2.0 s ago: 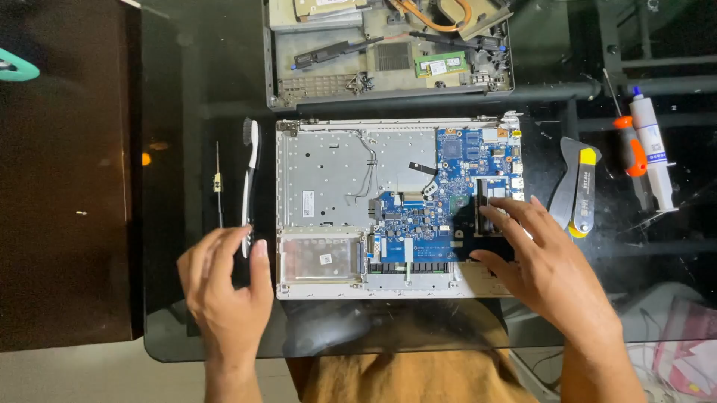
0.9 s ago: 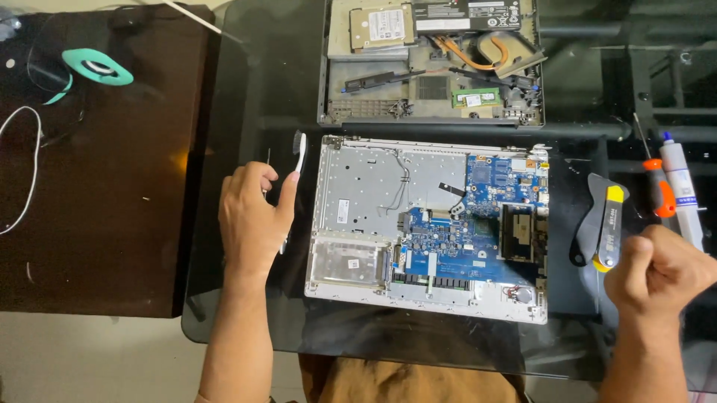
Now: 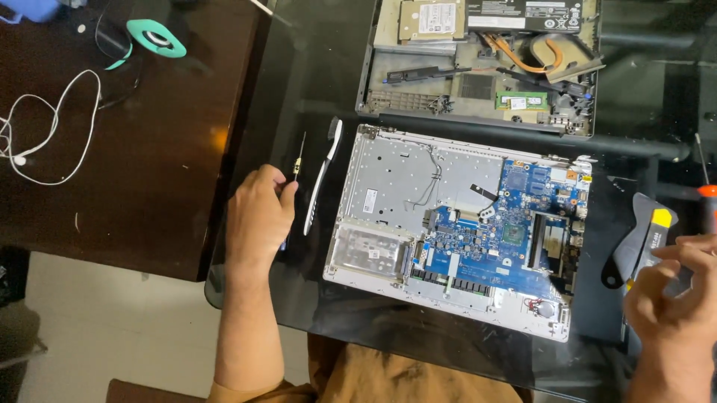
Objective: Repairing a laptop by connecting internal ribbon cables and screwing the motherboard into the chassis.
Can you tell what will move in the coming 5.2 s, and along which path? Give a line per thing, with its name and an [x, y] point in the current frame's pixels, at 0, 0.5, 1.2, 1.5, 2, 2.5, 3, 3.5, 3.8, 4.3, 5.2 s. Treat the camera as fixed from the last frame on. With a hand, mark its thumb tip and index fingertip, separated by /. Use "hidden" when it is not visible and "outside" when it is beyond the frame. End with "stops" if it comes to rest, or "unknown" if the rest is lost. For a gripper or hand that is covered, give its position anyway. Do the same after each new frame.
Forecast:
thin precision screwdriver with taped magnet: [295, 182] [326, 165] [497, 243] [500, 246] [505, 243] [502, 243] [503, 248] [512, 255] [510, 258] [514, 261] [523, 254]
left hand: [291, 185]/[282, 187] [315, 183]/[312, 183] [471, 247]/[478, 243] [465, 246]/[475, 242] [465, 245]/[475, 241] [467, 248]/[475, 244] [469, 253]/[477, 249] [473, 258]/[479, 258] [471, 256]/[474, 261] stops
right hand: [667, 264]/[671, 254] [657, 263]/[639, 257] [538, 253]/[540, 242] [539, 251]/[535, 247] [533, 266]/[531, 247] [529, 251]/[521, 243] [522, 259]/[518, 255] [527, 271]/[517, 268] [519, 274]/[512, 275] [515, 281]/[510, 281] [526, 270]/[518, 262]

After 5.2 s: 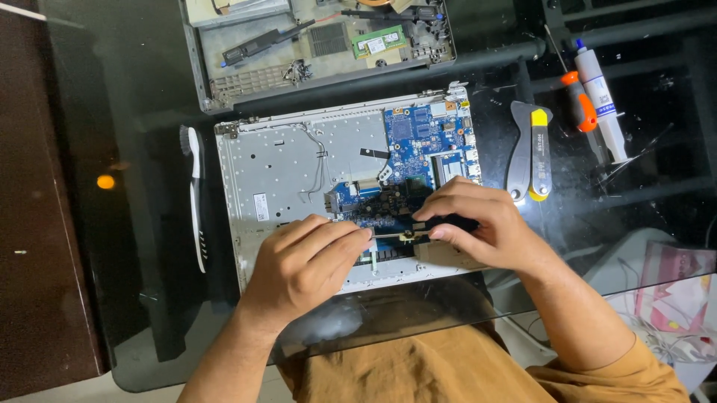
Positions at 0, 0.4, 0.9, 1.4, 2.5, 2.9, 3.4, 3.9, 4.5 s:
thin precision screwdriver with taped magnet: [389, 236] [291, 178] [185, 170] [153, 212] [214, 211] [256, 202] stops
left hand: [365, 236]/[371, 240] [285, 194]/[290, 184] [219, 181]/[212, 179] [204, 212]/[203, 213] [218, 228]/[207, 218] [312, 181]/[296, 167] [414, 127]/[420, 124] [434, 106]/[438, 102] [433, 106]/[435, 89]
right hand: [424, 227]/[417, 220] [490, 147]/[484, 136] [448, 139]/[440, 107] [451, 141]/[441, 106] [466, 139]/[475, 103] [457, 137]/[461, 99] [463, 131]/[457, 111] [467, 135]/[451, 107] [476, 132]/[457, 112]

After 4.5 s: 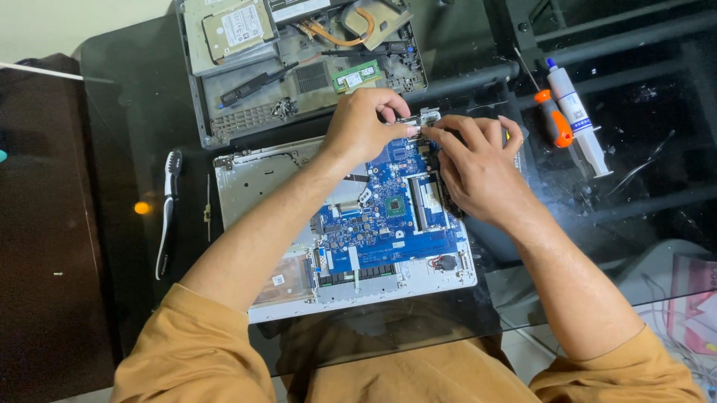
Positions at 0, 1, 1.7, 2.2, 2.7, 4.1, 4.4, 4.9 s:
left hand: [408, 132]/[408, 116] [417, 120]/[418, 117] [413, 122]/[422, 120] [405, 122]/[408, 115] [412, 125]/[404, 112] [406, 128]/[406, 125] [408, 130]/[407, 128] [409, 129]/[406, 131]
right hand: [447, 154]/[428, 136] [425, 152]/[418, 135] [440, 149]/[424, 133] [442, 155]/[417, 125] [445, 152]/[416, 127] [438, 156]/[432, 146] [442, 162]/[424, 149] [446, 164]/[421, 143]

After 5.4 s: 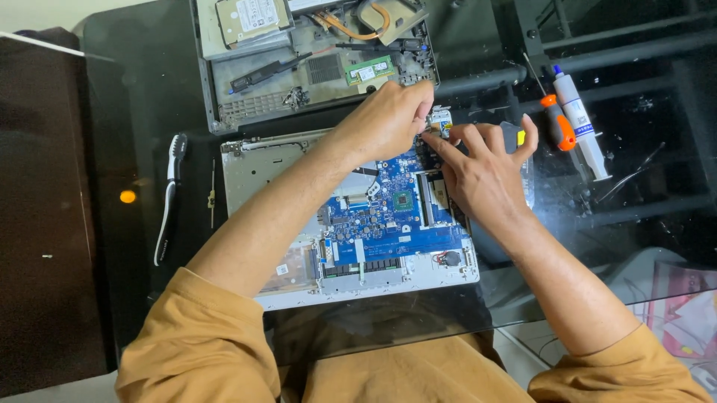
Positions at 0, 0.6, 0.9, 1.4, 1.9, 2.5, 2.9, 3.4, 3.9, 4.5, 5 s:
left hand: [420, 120]/[420, 126] [404, 128]/[421, 132] [407, 123]/[424, 130] [414, 131]/[433, 100] [417, 132]/[438, 107] [416, 132]/[436, 112] [417, 130]/[436, 113] [421, 130]/[437, 127] [415, 135]/[437, 134] [331, 309]/[330, 255] [338, 310]/[327, 254]
right hand: [455, 162]/[431, 138] [455, 159]/[436, 137] [454, 161]/[437, 139] [448, 146]/[458, 100] [452, 145]/[446, 109] [459, 146]/[447, 111] [459, 148]/[446, 112] [462, 151]/[441, 120] [459, 150]/[443, 128] [447, 120]/[440, 108] [447, 118]/[439, 113]

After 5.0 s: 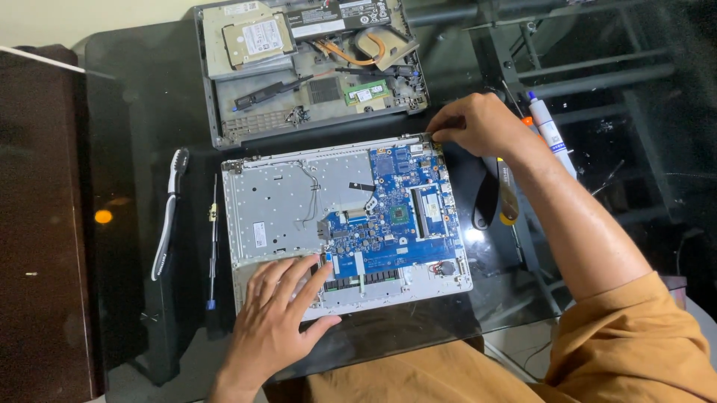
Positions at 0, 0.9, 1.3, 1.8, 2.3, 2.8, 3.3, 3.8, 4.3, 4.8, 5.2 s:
thin precision screwdriver with taped magnet: [213, 237] [213, 237] [213, 237] [213, 237] [209, 243] [297, 263] [359, 278] [352, 281] [363, 279] [362, 289] [357, 286]
left hand: [337, 322]/[326, 266] [338, 323]/[323, 258] [342, 321]/[324, 253] [218, 268]/[200, 256] [216, 267]/[204, 259] [260, 301]/[267, 284] [334, 297]/[324, 292] [327, 306]/[319, 297] [335, 305]/[331, 301] [327, 311]/[325, 305] [322, 306]/[320, 300]
right hand: [435, 137]/[428, 133] [436, 139]/[424, 135] [431, 145]/[427, 136] [371, 174]/[367, 143] [306, 312]/[290, 288] [372, 265]/[375, 246] [397, 281]/[395, 259] [383, 273]/[393, 275] [390, 268]/[396, 279] [437, 254]/[442, 250] [426, 253]/[429, 246]

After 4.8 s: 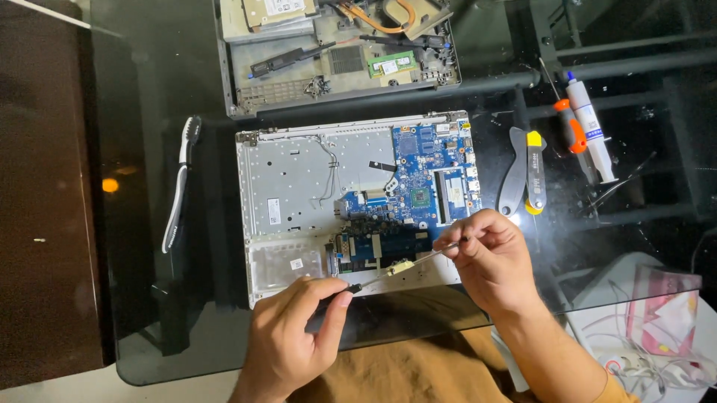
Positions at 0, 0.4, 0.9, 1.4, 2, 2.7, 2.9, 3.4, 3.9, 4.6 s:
thin precision screwdriver with taped magnet: [381, 275] [376, 271] [363, 254] [368, 155] [437, 99] [451, 106] [452, 107] [454, 108] [456, 109] [460, 115]
left hand: [345, 296]/[343, 289] [340, 290]/[338, 284] [336, 271]/[329, 257] [347, 155]/[337, 156] [423, 65]/[424, 77] [452, 67]/[448, 81] [474, 65]/[446, 76] [516, 93]/[480, 74] [504, 52]/[468, 58] [503, 64]/[484, 70]
right hand: [462, 243]/[466, 238] [450, 241]/[454, 233] [444, 231]/[444, 223] [469, 153]/[477, 113] [469, 161]/[469, 114] [468, 162]/[470, 115] [468, 163]/[470, 116] [468, 164]/[467, 124] [470, 163]/[468, 117] [470, 164]/[469, 116]

